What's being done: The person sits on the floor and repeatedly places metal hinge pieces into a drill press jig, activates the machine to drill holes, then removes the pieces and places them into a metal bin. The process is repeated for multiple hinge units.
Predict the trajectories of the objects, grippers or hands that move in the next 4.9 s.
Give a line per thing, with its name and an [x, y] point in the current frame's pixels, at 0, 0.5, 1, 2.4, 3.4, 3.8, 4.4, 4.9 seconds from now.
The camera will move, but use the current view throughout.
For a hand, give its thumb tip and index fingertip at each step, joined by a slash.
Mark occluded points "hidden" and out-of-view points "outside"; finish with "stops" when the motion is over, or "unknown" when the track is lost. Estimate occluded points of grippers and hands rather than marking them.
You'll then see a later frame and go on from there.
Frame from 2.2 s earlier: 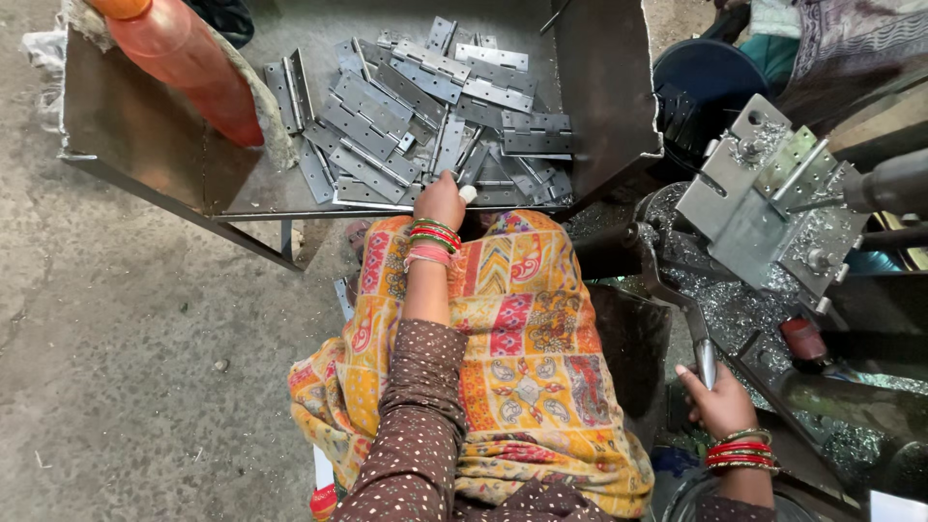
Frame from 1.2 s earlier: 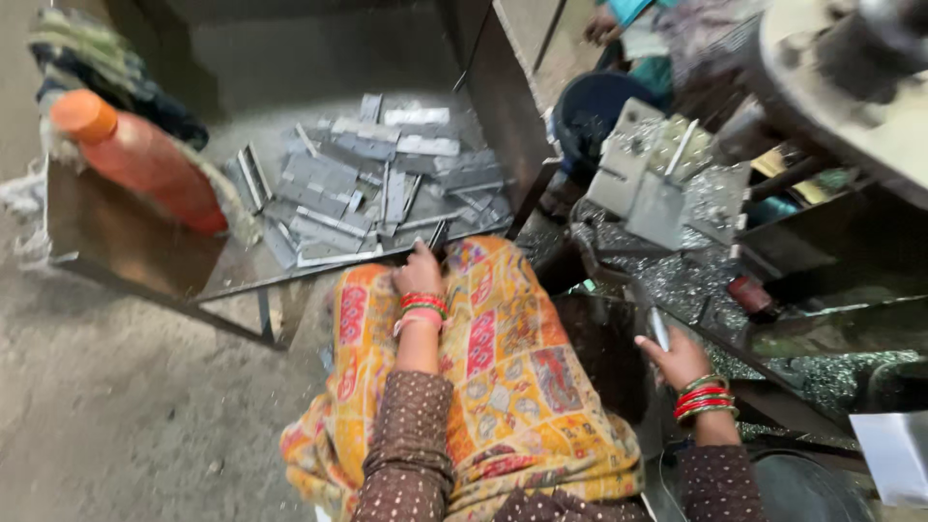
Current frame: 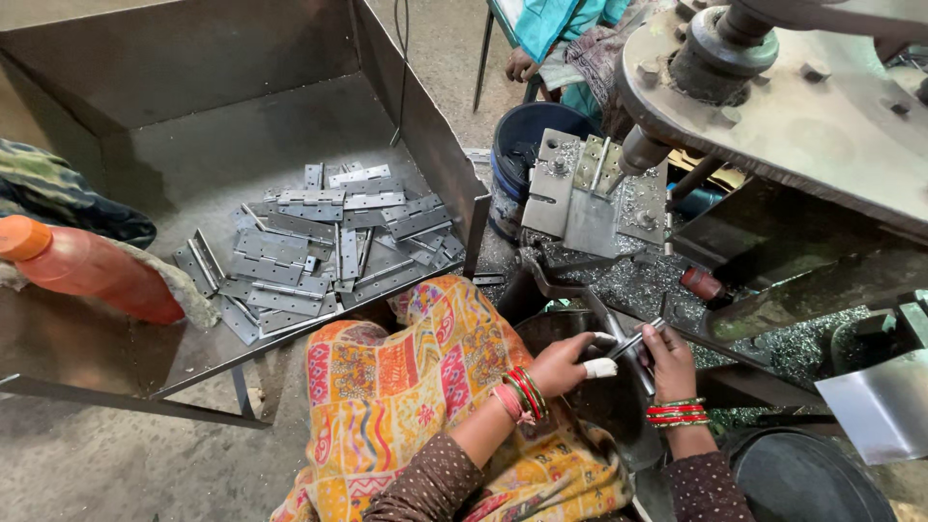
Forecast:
steel hinge: [634, 341] [621, 350] [573, 253] [578, 231] [574, 219] [573, 220] [575, 208] [575, 197]
metal drill press lever handle: [621, 336] [621, 336] [639, 351] [595, 342] [588, 344] stops
left hand: [609, 370]/[606, 338] [595, 353]/[601, 335] [550, 268]/[542, 252] [570, 272]/[566, 253] [568, 258]/[562, 242] [562, 266]/[559, 254] [568, 257]/[564, 244] [560, 244]/[560, 237]
right hand: [647, 328]/[638, 333] [658, 333]/[642, 335] [625, 340]/[618, 330] [579, 377]/[608, 366] [576, 379]/[604, 371] [571, 378]/[594, 367] stops

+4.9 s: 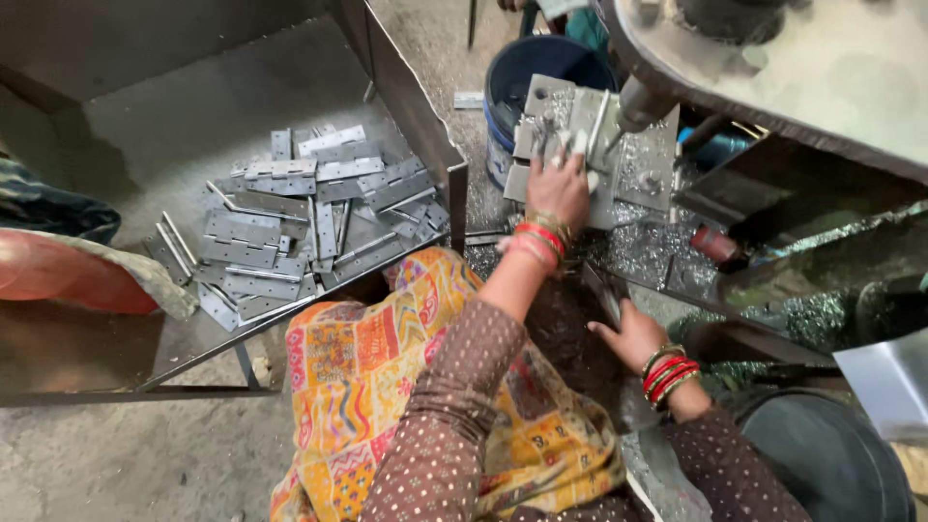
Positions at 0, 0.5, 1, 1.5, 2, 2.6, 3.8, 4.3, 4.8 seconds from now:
steel hinge: [594, 125] [595, 123] [596, 121] [588, 226] [565, 179] [568, 197] [580, 178] [578, 160] [584, 141]
metal drill press lever handle: [606, 299] [605, 300] [600, 298] [594, 303] [593, 294] [593, 295] [589, 313] stops
left hand: [578, 182]/[578, 174] [579, 186]/[575, 180] [574, 172]/[571, 159] [568, 251]/[566, 234] [551, 176]/[536, 159] [577, 229]/[543, 198] [571, 212]/[567, 192] [567, 208]/[566, 192] [577, 191]/[574, 176]
right hand: [593, 326]/[622, 317] [596, 322]/[623, 318] [587, 317]/[614, 300] [582, 321]/[610, 306] [580, 315]/[608, 304] [580, 319]/[608, 306] [571, 331]/[598, 315] [569, 333]/[596, 318] [577, 330]/[598, 329]

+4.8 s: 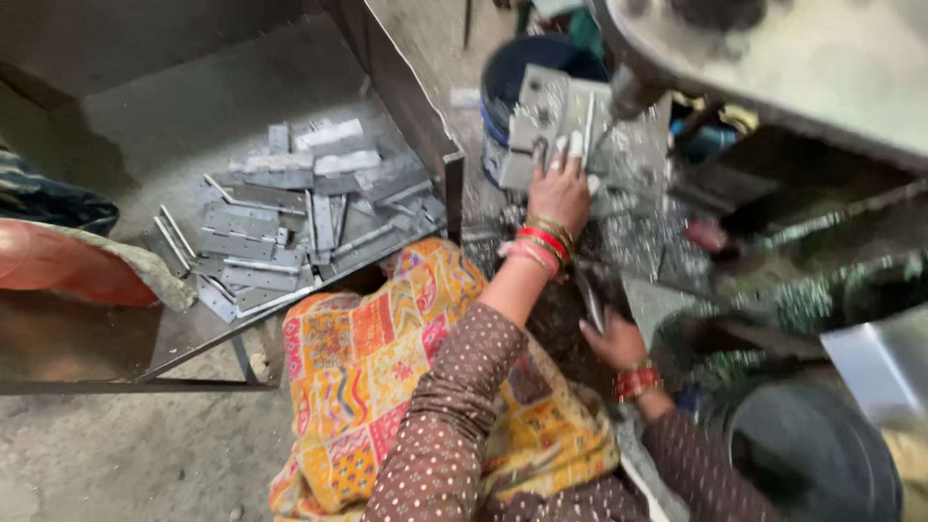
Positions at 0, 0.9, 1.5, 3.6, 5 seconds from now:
steel hinge: [319, 223] [319, 223] [327, 222] [322, 226] [575, 189]
metal drill press lever handle: [590, 303] [590, 308] [643, 281] hidden [596, 296]
left hand: [578, 182]/[576, 168] [578, 170]/[577, 162] [388, 232]/[357, 222] [369, 224]/[372, 218] [567, 230]/[562, 213]
right hand: [578, 323]/[599, 322] [578, 320]/[602, 314] [633, 306]/[662, 305] [583, 270]/[601, 258] [584, 321]/[613, 312]

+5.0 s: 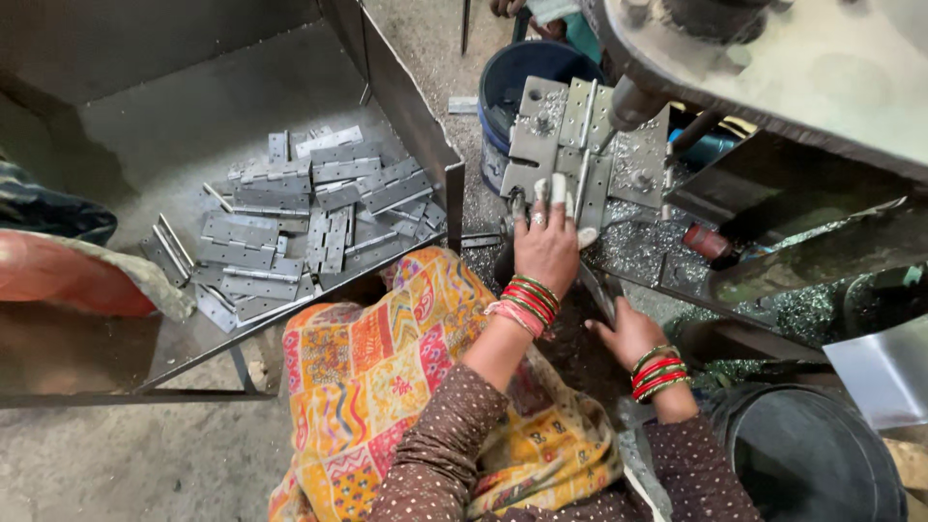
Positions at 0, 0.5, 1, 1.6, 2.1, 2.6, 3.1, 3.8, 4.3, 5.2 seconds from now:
steel hinge: [581, 187] [584, 172] [583, 172] [582, 152] [582, 151] [590, 135] [590, 119] stops
metal drill press lever handle: [600, 297] [589, 314] [590, 316] [588, 316] [588, 315] [589, 314] [591, 314] [594, 302] [581, 313] [595, 296]
left hand: [572, 230]/[566, 212] [576, 220]/[568, 206] [575, 219]/[567, 204] [578, 202]/[569, 185] [572, 204]/[565, 189] [578, 191]/[574, 182] [576, 174]/[574, 168] [577, 158]/[573, 153] [571, 167]/[567, 160] [564, 169]/[562, 163]
right hand: [589, 323]/[618, 313] [580, 331]/[603, 325] [579, 331]/[604, 323] [577, 333]/[601, 326] [571, 332]/[599, 323] [577, 333]/[604, 330] [579, 335]/[602, 330] [578, 322]/[606, 318] [566, 328]/[592, 314] [582, 316]/[610, 312]

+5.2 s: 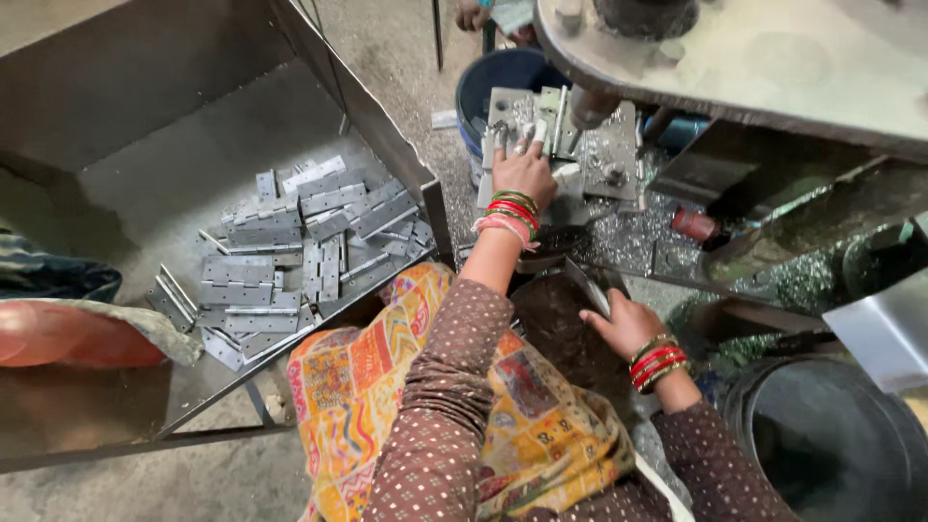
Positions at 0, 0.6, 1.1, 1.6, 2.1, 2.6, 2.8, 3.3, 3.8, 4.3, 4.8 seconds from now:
steel hinge: [558, 122] [564, 227] [533, 176] [559, 173] [557, 159] [560, 150] [562, 135] [562, 115] stops
steel hinge: [319, 270] [319, 270] [319, 270] [319, 270] [319, 270] [319, 270] [319, 270] [319, 270] [319, 270] [321, 261] [397, 233]
metal drill press lever handle: [593, 293] [589, 291] [588, 290] [597, 294] [596, 290] [597, 294] [592, 309] [595, 305] [629, 284] [649, 284] [623, 293]
left hand: [545, 173]/[543, 167] [557, 231]/[554, 217] [539, 205]/[525, 183] [558, 215]/[552, 197] [558, 204]/[552, 188] [558, 203]/[555, 192] [564, 187]/[559, 174] [561, 174]/[558, 172] [418, 255]/[410, 234] [342, 268]/[335, 261] [377, 244]/[373, 222]
right hand: [583, 314]/[611, 307] [579, 312]/[607, 306] [578, 312]/[607, 304] [586, 318]/[613, 308] [588, 323]/[616, 312] [587, 323]/[617, 307] [584, 326]/[610, 318] [582, 319]/[605, 309] [612, 308]/[643, 302] [639, 310]/[665, 310] [611, 312]/[639, 305]

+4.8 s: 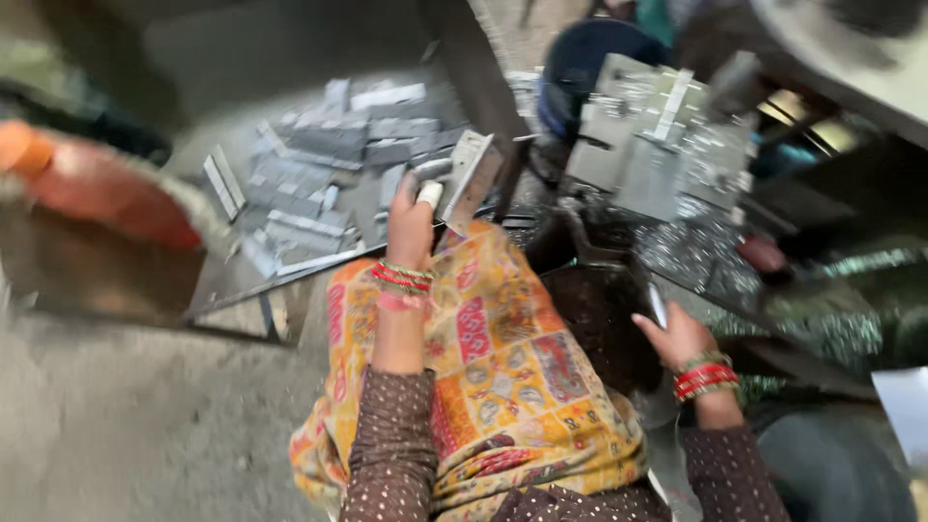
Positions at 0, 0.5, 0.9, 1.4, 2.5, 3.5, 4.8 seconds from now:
steel hinge: [467, 181] [641, 183] [644, 161] [647, 164] [658, 128] [646, 145] [646, 164]
metal drill press lever handle: [654, 302] [627, 292] [613, 314] [619, 309] [619, 310] [629, 295] [623, 299]
left hand: [436, 188]/[438, 164] [624, 225]/[617, 194] [621, 204]/[619, 179] [624, 209]/[621, 188] [635, 178]/[635, 166] [618, 205]/[618, 198] [624, 208]/[619, 191]
right hand: [637, 318]/[665, 318] [611, 315]/[645, 312] [601, 330]/[627, 329] [605, 328]/[628, 328] [609, 327]/[632, 329] [615, 314]/[646, 318] [607, 322]/[633, 325]

